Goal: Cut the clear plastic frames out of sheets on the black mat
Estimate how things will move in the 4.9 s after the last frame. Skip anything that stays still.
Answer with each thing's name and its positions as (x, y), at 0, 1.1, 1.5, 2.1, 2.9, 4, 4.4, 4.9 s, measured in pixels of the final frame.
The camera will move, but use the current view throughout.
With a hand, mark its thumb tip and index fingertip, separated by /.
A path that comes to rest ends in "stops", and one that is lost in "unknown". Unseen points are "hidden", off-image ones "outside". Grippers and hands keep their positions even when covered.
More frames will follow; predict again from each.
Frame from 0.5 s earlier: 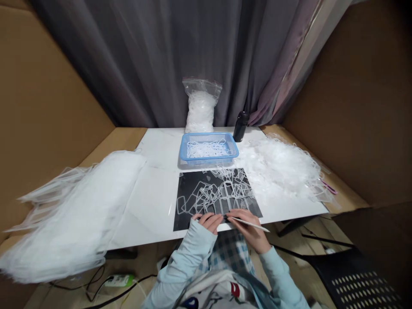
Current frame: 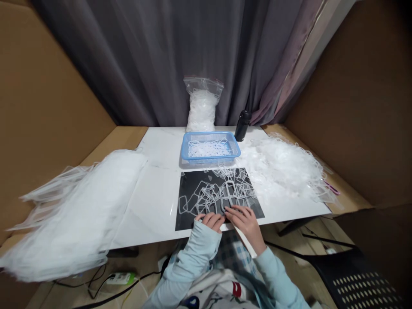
white craft knife: (244, 239) (254, 226) (251, 230) (251, 242) (266, 217) (248, 210) (253, 217) (275, 198)
clear plastic frame sheet: (227, 198) (230, 201) (229, 200) (229, 199) (232, 203) (229, 199) (231, 204) (233, 205)
left hand: (215, 224)/(225, 219) (223, 225)/(227, 221) (220, 227)/(226, 220) (220, 228)/(226, 220) (218, 227)/(227, 220) (226, 220)/(227, 208) stops
right hand: (231, 220)/(222, 214) (235, 220)/(231, 221) (232, 223)/(228, 222) (233, 226)/(229, 224) (255, 199)/(250, 193) (233, 207)/(229, 205) (244, 200)/(236, 194) (259, 189)/(256, 188)

